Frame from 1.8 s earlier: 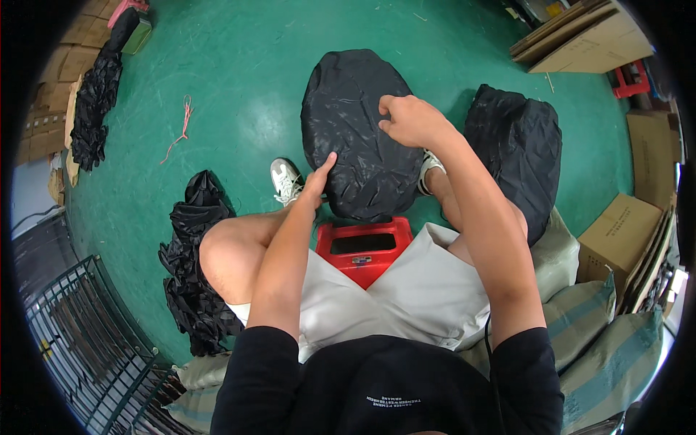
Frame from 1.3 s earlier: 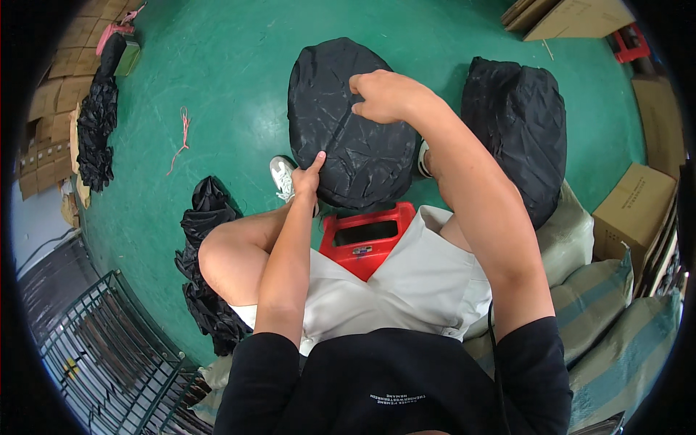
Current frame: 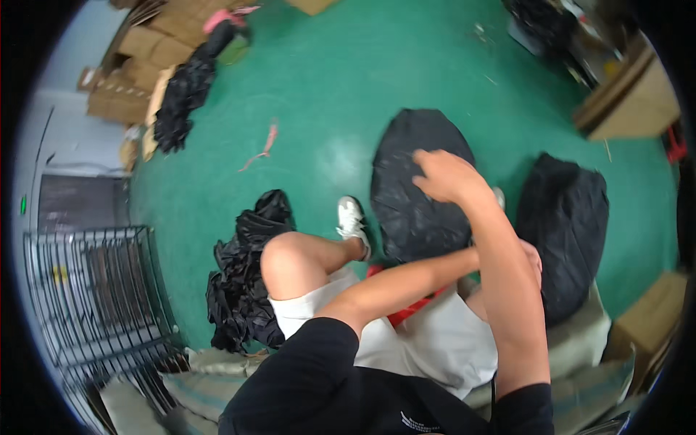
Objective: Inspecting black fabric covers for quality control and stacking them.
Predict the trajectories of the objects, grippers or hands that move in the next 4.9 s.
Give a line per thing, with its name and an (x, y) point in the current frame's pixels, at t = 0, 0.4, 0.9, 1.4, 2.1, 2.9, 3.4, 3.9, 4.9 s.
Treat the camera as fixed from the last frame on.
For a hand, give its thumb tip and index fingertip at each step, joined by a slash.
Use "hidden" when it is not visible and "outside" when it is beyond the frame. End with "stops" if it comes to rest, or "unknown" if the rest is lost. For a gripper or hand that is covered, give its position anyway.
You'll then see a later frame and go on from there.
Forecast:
black fabric cover: hidden hidden (295, 281) (295, 284) (288, 160) (407, 124) (419, 153) (406, 154) (404, 155)
left hand: (536, 262)/(536, 272) (357, 187)/(354, 186) (306, 279)/(289, 286) (301, 285)/(294, 290) (300, 164)/(292, 177) (386, 121)/(353, 84) (366, 128)/(363, 109) (384, 119)/(380, 132) (361, 105)/(381, 118)
right hand: (419, 179)/(422, 162) (425, 177)/(424, 158) (425, 187)/(418, 170) (415, 200)/(409, 184) (374, 181)/(376, 167) (446, 121)/(434, 98) (476, 116)/(460, 109) (443, 135)/(444, 106) (454, 122)/(450, 121)

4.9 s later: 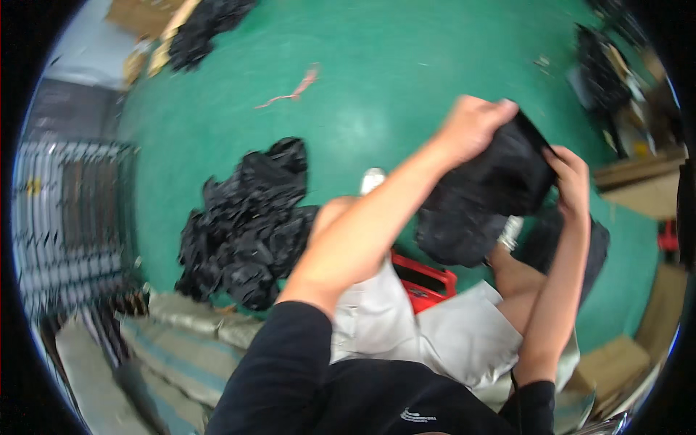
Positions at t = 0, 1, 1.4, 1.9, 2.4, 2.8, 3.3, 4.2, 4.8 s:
black fabric cover: (506, 163) (499, 156) (510, 148) (520, 132) (517, 134) (511, 134) (509, 129) (506, 87) (469, 152)
left hand: (514, 105)/(513, 123) (455, 87)/(497, 94) (447, 72)/(475, 84) (468, 78)/(481, 97) (475, 89)/(480, 75) (486, 102)/(490, 98) (477, 85)/(489, 88) (483, 66)/(484, 56) (446, 157)/(442, 152)
right hand: (549, 155)/(544, 151) (569, 222)/(551, 149) (599, 184)/(573, 126) (590, 156)/(588, 123) (597, 161)/(593, 127) (595, 151)/(589, 127) (587, 143)/(590, 124) (574, 117)/(576, 99) (507, 174)/(501, 172)

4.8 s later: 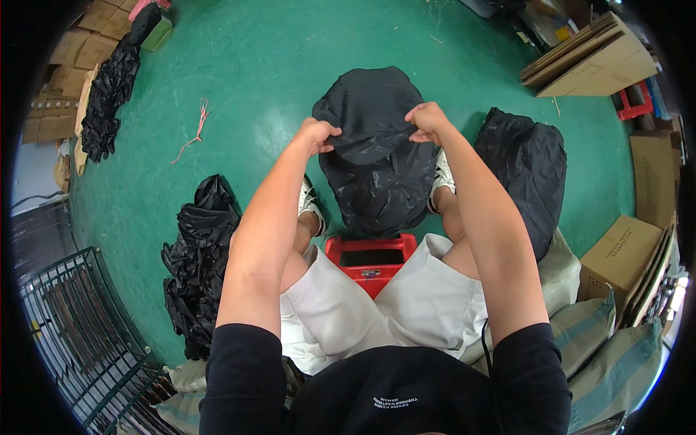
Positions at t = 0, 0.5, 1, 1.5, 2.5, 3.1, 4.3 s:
black fabric cover: (368, 114) (374, 142) (373, 143) (373, 142) (379, 201) stops
left hand: (341, 132)/(337, 129) (352, 188)/(342, 190) (354, 194)/(346, 203) (348, 180)/(335, 163) (386, 196)/(370, 178) (269, 243)/(258, 244) (253, 229)/(245, 229)
right hand: (411, 118)/(406, 119) (418, 189)/(418, 194) (401, 177)/(402, 153) (399, 198)/(401, 181) (389, 159)/(387, 138) (387, 158)/(381, 137) (399, 157)/(395, 135)

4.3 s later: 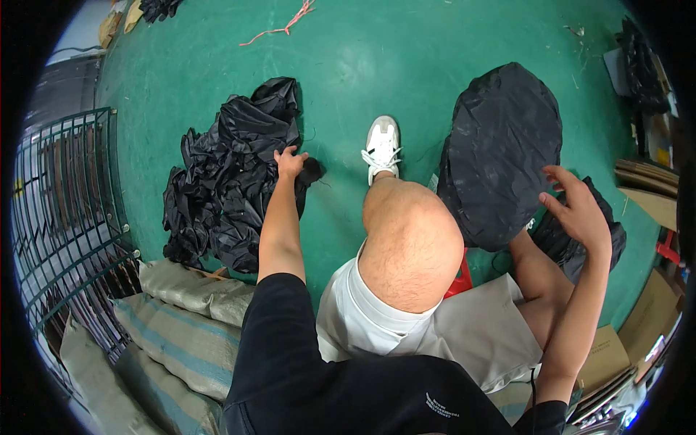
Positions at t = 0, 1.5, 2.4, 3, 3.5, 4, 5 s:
black fabric cover: (291, 165) (611, 146) (606, 166) (603, 156) (615, 146) (572, 64) (541, 155)
left hand: (299, 156)/(288, 151) (603, 103)/(598, 59) outside/(574, 35) (568, 47)/(572, 15) (559, 111)/(544, 116) outside (600, 102)/(593, 99)
right hand: (542, 196)/(545, 170) (623, 155)/(617, 131) (661, 180)/(656, 157) (654, 182)/(641, 154) (653, 187)/(657, 160) (627, 154)/(609, 131) (585, 160)/(583, 150)

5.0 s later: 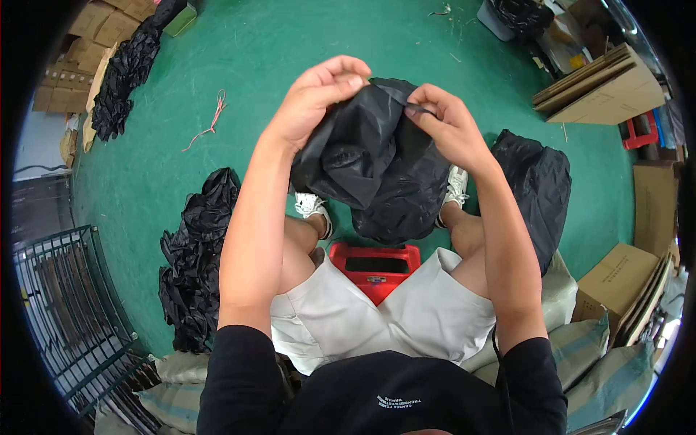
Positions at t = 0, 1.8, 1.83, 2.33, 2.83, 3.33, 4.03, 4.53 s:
black fabric cover: (353, 141) (403, 123) (405, 123) (395, 122) (410, 119) (440, 135) (392, 116) (403, 109)
left hand: (361, 76)/(368, 76) (312, 106)/(347, 59) (312, 106)/(349, 59) (311, 94)/(343, 51) (315, 101)/(350, 51) (328, 102)/(390, 71) (282, 84)/(321, 61) (297, 67)/(321, 56)
right hand: (406, 118)/(408, 112) (490, 113)/(462, 65) (494, 114)/(466, 65) (479, 124)/(444, 75) (518, 129)/(476, 67) (510, 118)/(493, 91) (533, 130)/(454, 74) (527, 115)/(480, 89)

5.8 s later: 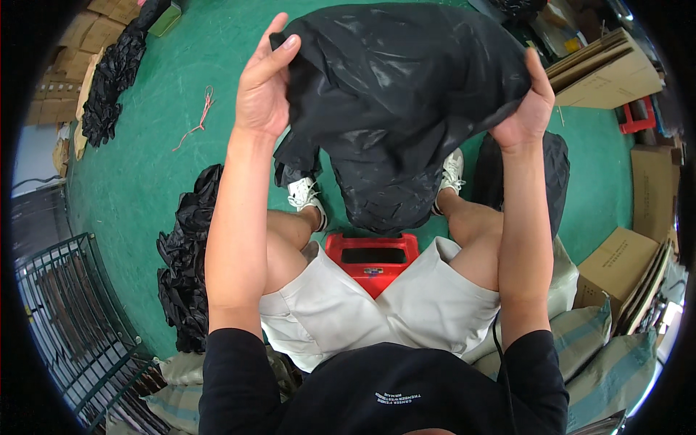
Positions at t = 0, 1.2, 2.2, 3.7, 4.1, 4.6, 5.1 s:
black fabric cover: (402, 82) (403, 71) (381, 106) (383, 147) (381, 146) (379, 152) (379, 152)
left hand: (307, 44)/(298, 21) (344, 53)/(310, 28) (343, 104)/(336, 89) (363, 174)/(350, 145) (391, 191)/(370, 159) (392, 194)/(370, 163) unknown
right hand: (520, 53)/(490, 41) (463, 54)/(449, 50) (422, 99)/(416, 106) (428, 191)/(427, 199) (421, 185)/(424, 183) (371, 82)/(383, 55) (370, 100)/(391, 76)

